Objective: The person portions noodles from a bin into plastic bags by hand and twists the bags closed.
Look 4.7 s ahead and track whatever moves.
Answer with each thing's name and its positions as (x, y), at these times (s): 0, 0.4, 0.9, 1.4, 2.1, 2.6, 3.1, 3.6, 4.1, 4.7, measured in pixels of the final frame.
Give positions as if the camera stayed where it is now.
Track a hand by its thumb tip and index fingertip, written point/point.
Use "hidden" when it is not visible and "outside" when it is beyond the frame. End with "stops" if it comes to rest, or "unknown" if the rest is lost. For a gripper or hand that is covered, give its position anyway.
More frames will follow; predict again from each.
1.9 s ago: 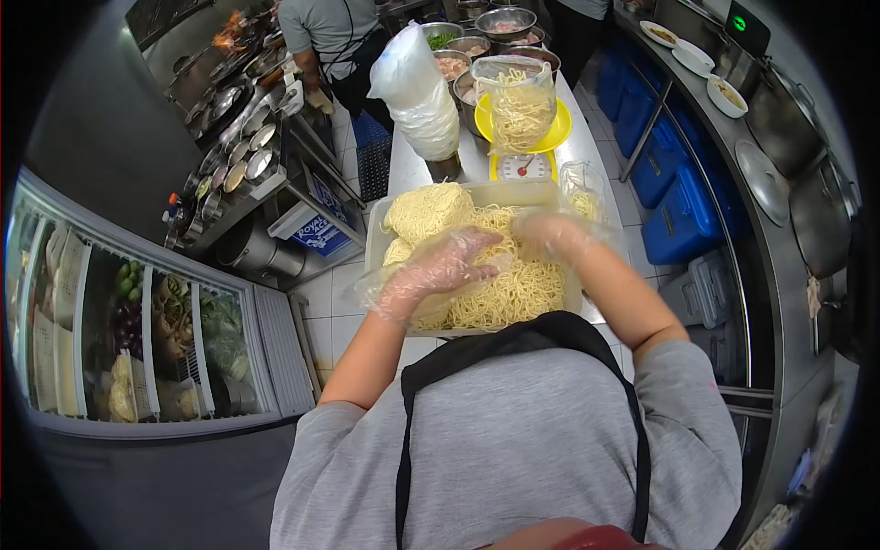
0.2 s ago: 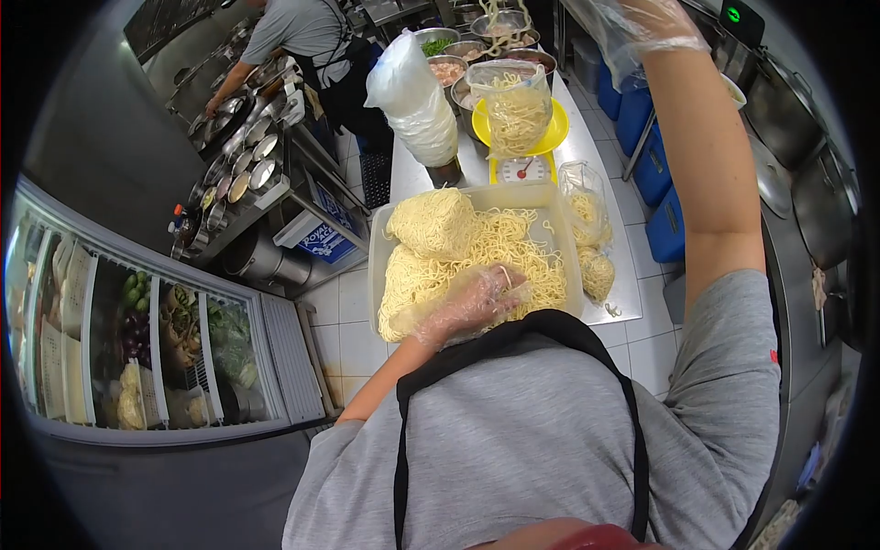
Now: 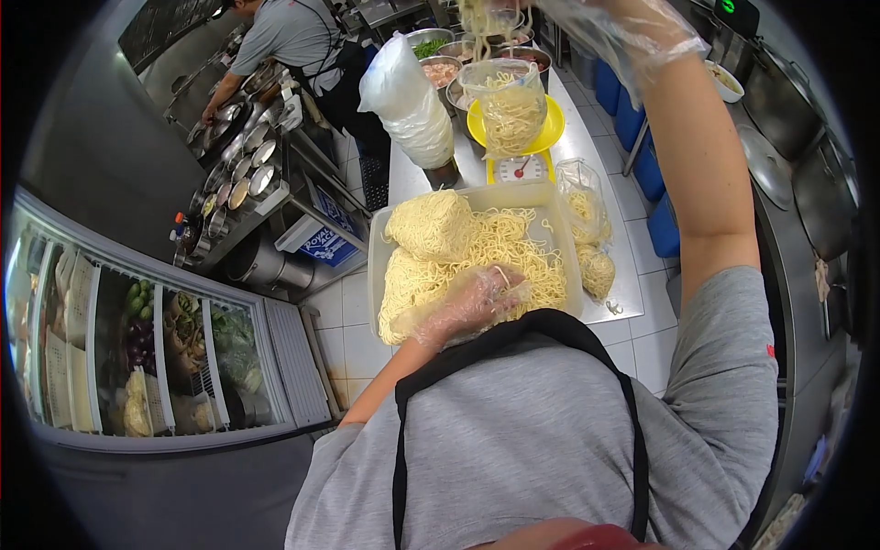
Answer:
clear plastic noodle bag: (510, 110) (510, 110) (510, 110) (512, 113) (513, 113) (511, 96) (492, 221) (492, 234) (587, 154) (579, 192)
small handful of yellow noodles: (488, 25) (481, 155) hidden hidden hidden hidden hidden hidden hidden hidden
left hand: (518, 299)/(519, 280) (519, 300)/(520, 280) (498, 236)/(482, 222) (469, 106)/(447, 73) (480, 73)/(477, 68) (493, 71)/(498, 47) (446, 201)/(470, 170) (422, 223)/(424, 203) (364, 267)/(362, 252) (360, 138)/(306, 98)
right hand: outside (496, 140)/(473, 122) (527, 64)/(516, 31) (549, 71)/(540, 59) (527, 107)/(539, 48) (566, 146)/(575, 123) (552, 205)/(540, 175) (500, 201)/(490, 188) (596, 133)/(593, 130) (590, 159)/(592, 144)

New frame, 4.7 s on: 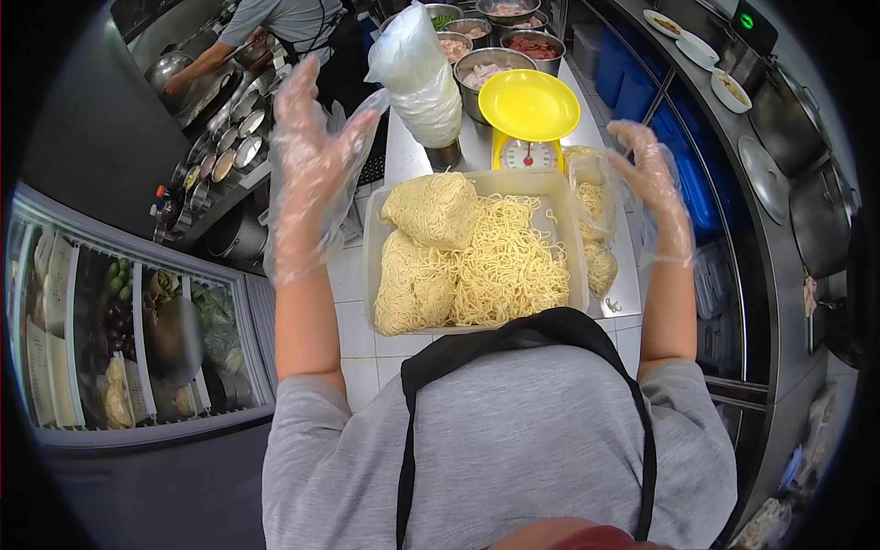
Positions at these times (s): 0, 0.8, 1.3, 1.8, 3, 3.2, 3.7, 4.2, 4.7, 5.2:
clear plastic noodle bag: hidden (380, 32) (433, 69) (460, 154) (463, 249) (478, 290) (458, 295) (465, 282) (470, 286) (496, 287)
large handful of yellow noodles: hidden hidden hidden hidden (524, 215) (515, 188) (515, 200) (484, 275) (504, 242) (513, 225)
left hand: (374, 111)/(315, 60) outside (340, 4)/(353, 6) (410, 174)/(400, 155) (425, 287)/(461, 271) (432, 338)/(464, 329) (481, 283)/(483, 258) (484, 275)/(486, 236) (474, 265)/(471, 251) (508, 268)/(507, 251)
right hand: (610, 156)/(612, 141) (507, 260)/(509, 258) (500, 140)/(557, 45) (531, 128)/(523, 111) (514, 238)/(506, 201) (537, 194)/(528, 148) (548, 174)/(556, 110) (470, 270)/(462, 258) (501, 267)/(500, 249) (498, 253)/(489, 245)

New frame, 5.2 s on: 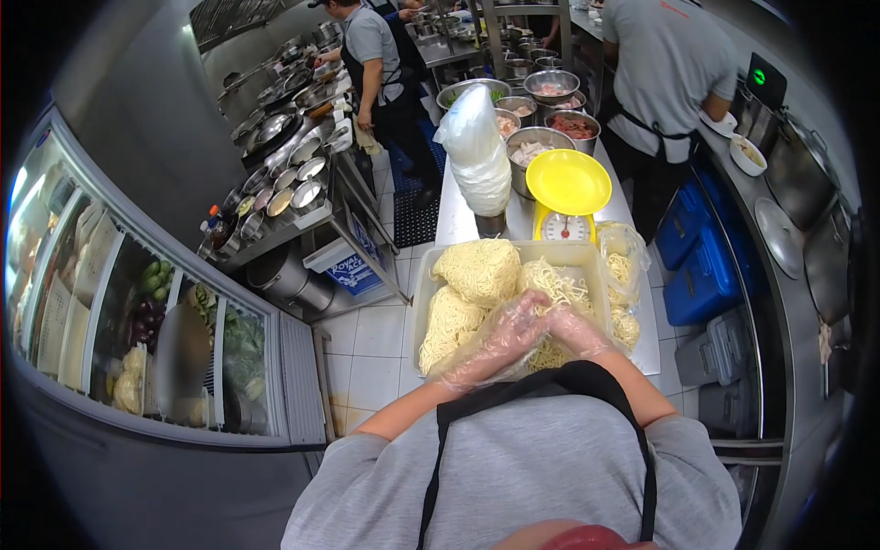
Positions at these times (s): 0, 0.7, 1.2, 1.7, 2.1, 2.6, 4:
clear plastic noodle bag: (533, 337) (520, 319) (528, 312) (526, 326) (503, 270) (528, 309) (518, 325)
large handful of yellow noodles: (550, 286) (544, 290) (541, 286) (542, 306) (521, 244) (555, 280) (526, 309)
left hand: (545, 320)/(545, 306) (528, 310)/(528, 297) (516, 308)/(535, 266) (531, 321)/(542, 280) (485, 233)/(508, 198) (542, 286)/(548, 243) (527, 320)/(529, 259)
right hand: (536, 310)/(529, 303) (553, 316)/(554, 268) (532, 323)/(527, 300) (535, 321)/(533, 296) (558, 307)/(564, 273) (555, 305)/(571, 259) (528, 313)/(529, 294)

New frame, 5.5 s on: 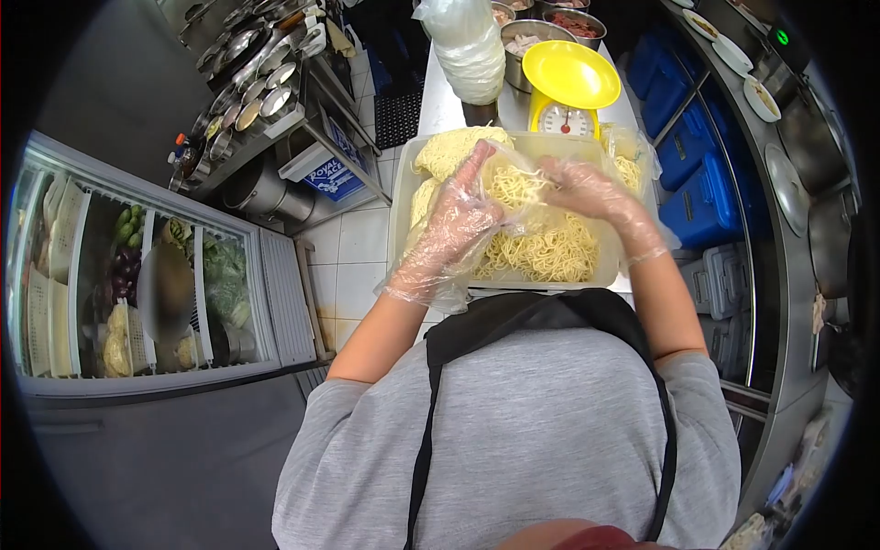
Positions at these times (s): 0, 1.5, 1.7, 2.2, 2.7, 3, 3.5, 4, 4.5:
clear plastic noodle bag: (514, 195) (527, 195) (527, 191) (526, 192) (568, 145) (593, 59) (592, 67) stops
left hand: (500, 210)/(484, 148) (476, 213)/(503, 167) (485, 211)/(500, 150) (504, 212)/(509, 164) (558, 67)/(563, 53) outside (580, 24)/(579, 5) (575, 11)/(580, 8) (583, 11)/(582, 4)
right hand: (543, 197)/(535, 160) (562, 169)/(566, 153) (556, 141)/(567, 130) (576, 231)/(545, 231) (559, 232)/(563, 220) (541, 257)/(544, 225) (541, 254)/(545, 225) (542, 251)/(545, 228) (527, 209)/(530, 198)

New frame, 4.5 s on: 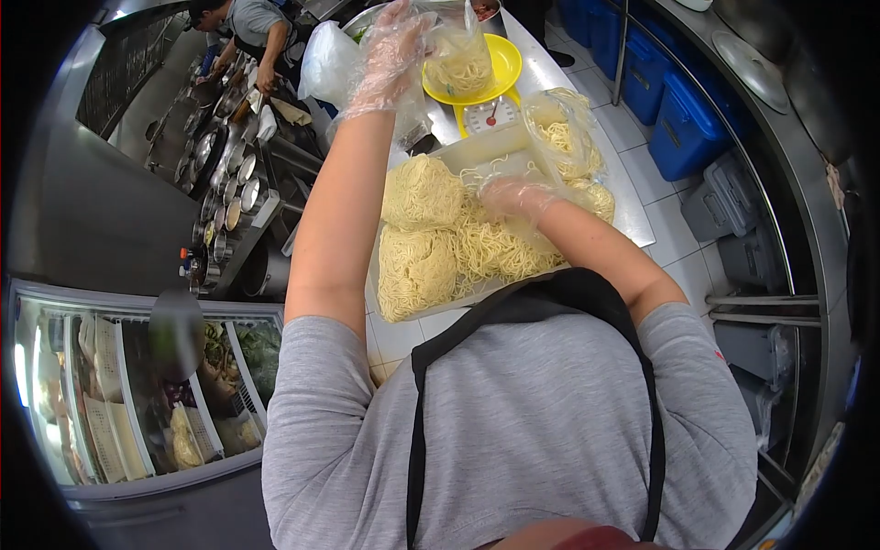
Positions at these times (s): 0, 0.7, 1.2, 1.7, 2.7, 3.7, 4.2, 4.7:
clear plastic noodle bag: (459, 62) (432, 40) (433, 49) (434, 59) (443, 59) (458, 58) (446, 145) (446, 201)
small handful of yellow noodles: (492, 213) (437, 120) (412, 48) (394, 2) hidden hidden hidden hidden
left hand: (422, 14)/(422, 6) (423, 46)/(418, 21) unknown
right hand: (482, 215)/(485, 203) (425, 104)/(439, 95) unknown

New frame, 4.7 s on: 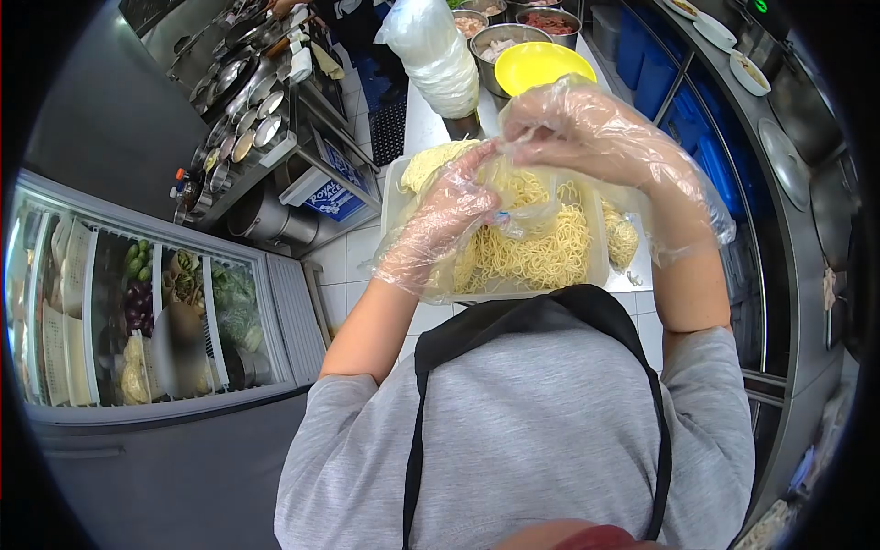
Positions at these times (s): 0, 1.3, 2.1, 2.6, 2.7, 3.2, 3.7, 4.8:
clear plastic noodle bag: (520, 195) (526, 204) (510, 196) (533, 176) (525, 166) (486, 229) (499, 208) (489, 172)
left hand: (496, 204)/(500, 153) (475, 185)/(464, 173) (437, 164)/(400, 116) (437, 198)/(392, 100) (437, 200)/(393, 89) (519, 196)/(530, 156) (513, 159)/(537, 154) (531, 159)/(525, 126)
right hand: (530, 156)/(532, 128) (561, 212)/(573, 180) (513, 167)/(509, 163) (516, 132)/(512, 122) (505, 132)/(496, 123) (433, 116)/(430, 105) (489, 133)/(482, 126) (487, 113)/(481, 109)

